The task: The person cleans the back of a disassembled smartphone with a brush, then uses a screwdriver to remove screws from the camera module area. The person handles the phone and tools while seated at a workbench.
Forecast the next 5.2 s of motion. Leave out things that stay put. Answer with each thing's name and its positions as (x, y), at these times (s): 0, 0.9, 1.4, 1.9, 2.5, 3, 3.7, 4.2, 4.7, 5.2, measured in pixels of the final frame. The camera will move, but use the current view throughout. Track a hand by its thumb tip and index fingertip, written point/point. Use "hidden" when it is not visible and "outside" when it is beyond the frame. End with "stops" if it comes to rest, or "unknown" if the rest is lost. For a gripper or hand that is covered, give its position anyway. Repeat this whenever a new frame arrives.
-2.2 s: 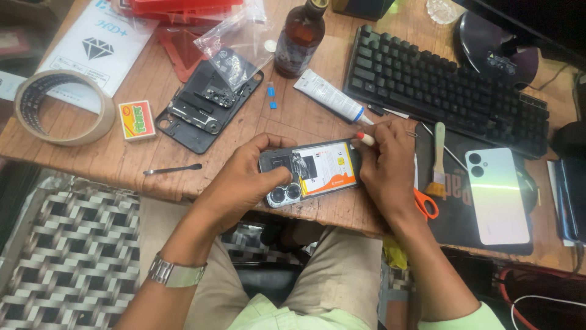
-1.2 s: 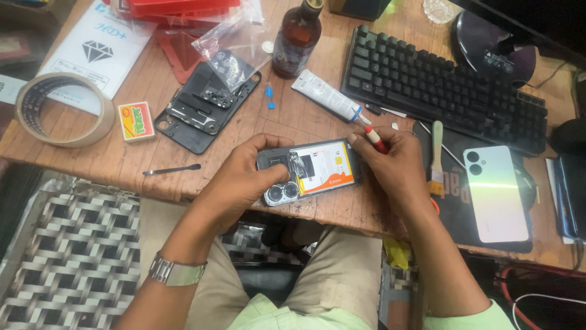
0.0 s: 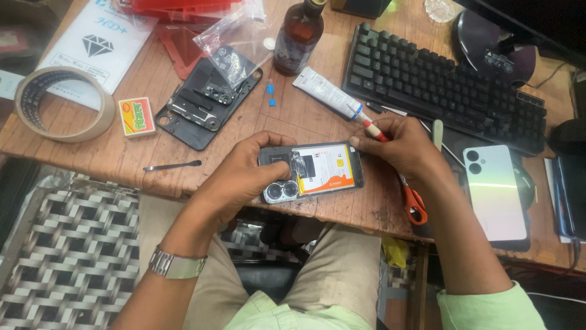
red and cream precision screwdriver: (375, 133) (392, 154) (386, 145) (384, 145) (387, 133) (388, 126) stops
right hand: (351, 145)/(355, 137) (406, 160)/(408, 154) (401, 149)/(402, 143) (397, 147)/(399, 142) (372, 139)/(382, 125) (374, 132)/(385, 117) (376, 132)/(394, 130) stops

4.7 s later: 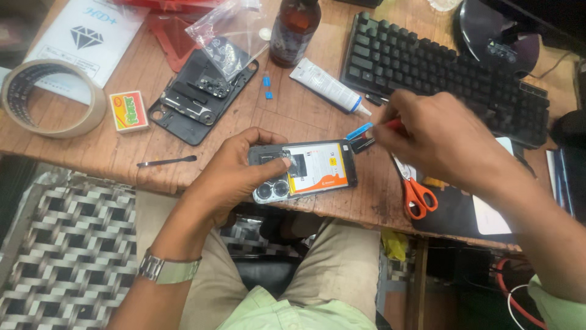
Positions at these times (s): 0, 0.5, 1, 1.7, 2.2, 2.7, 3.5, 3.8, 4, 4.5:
opened smartphone with exposed battery: (302, 171) (300, 171) (301, 171) (302, 170) (302, 172) (301, 172) (305, 160) (300, 176) (288, 190) (307, 164)
red and cream precision screwdriver: (385, 126) (383, 123) (384, 122) (389, 122) (386, 126) (387, 126) (395, 161) (394, 162) (382, 167) (418, 129)
left hand: (288, 164)/(285, 147) (288, 163)/(285, 148) (288, 164)/(284, 149) (288, 164)/(284, 148) (288, 163)/(284, 147) (288, 164)/(284, 147) (282, 158)/(280, 137) (292, 174)/(301, 146) (316, 171)/(323, 152) (318, 140)/(320, 123)
right hand: (375, 125)/(396, 125) (374, 125)/(393, 126) (379, 125)/(390, 121) (374, 130)/(383, 117) (369, 132)/(380, 114) (364, 126)/(378, 112) (366, 158)/(363, 160) (354, 165)/(353, 163) (346, 171)/(341, 168) (394, 125)/(397, 117)

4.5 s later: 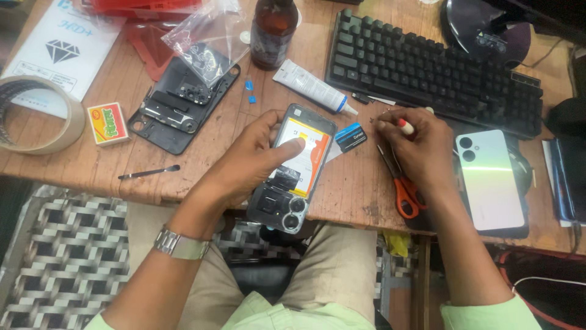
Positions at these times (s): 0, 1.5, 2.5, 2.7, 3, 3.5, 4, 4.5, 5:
red and cream precision screwdriver: (406, 127) (350, 122) (354, 121) (360, 113) (353, 122) (354, 131) (351, 131) (358, 124) (359, 117)
right hand: (382, 124)/(385, 116) (326, 123)/(326, 122) (322, 124)/(334, 112) (335, 118)/(339, 102) (363, 134)/(367, 121) (372, 138)/(367, 128) (369, 137)/(364, 127) (346, 133)/(364, 122) (345, 120)/(367, 116)

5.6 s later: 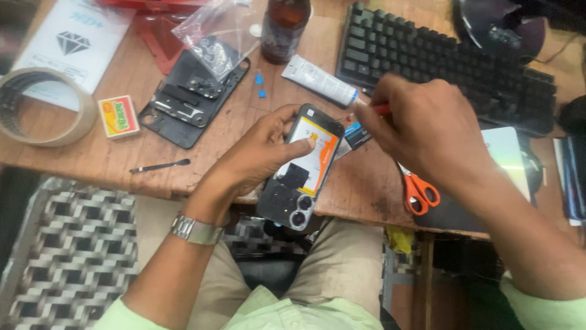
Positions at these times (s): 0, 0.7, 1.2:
red and cream precision screwdriver: (375, 110) (383, 79) (419, 114)
right hand: (357, 112)/(377, 103) (389, 80)/(386, 71) (398, 122)/(399, 113)

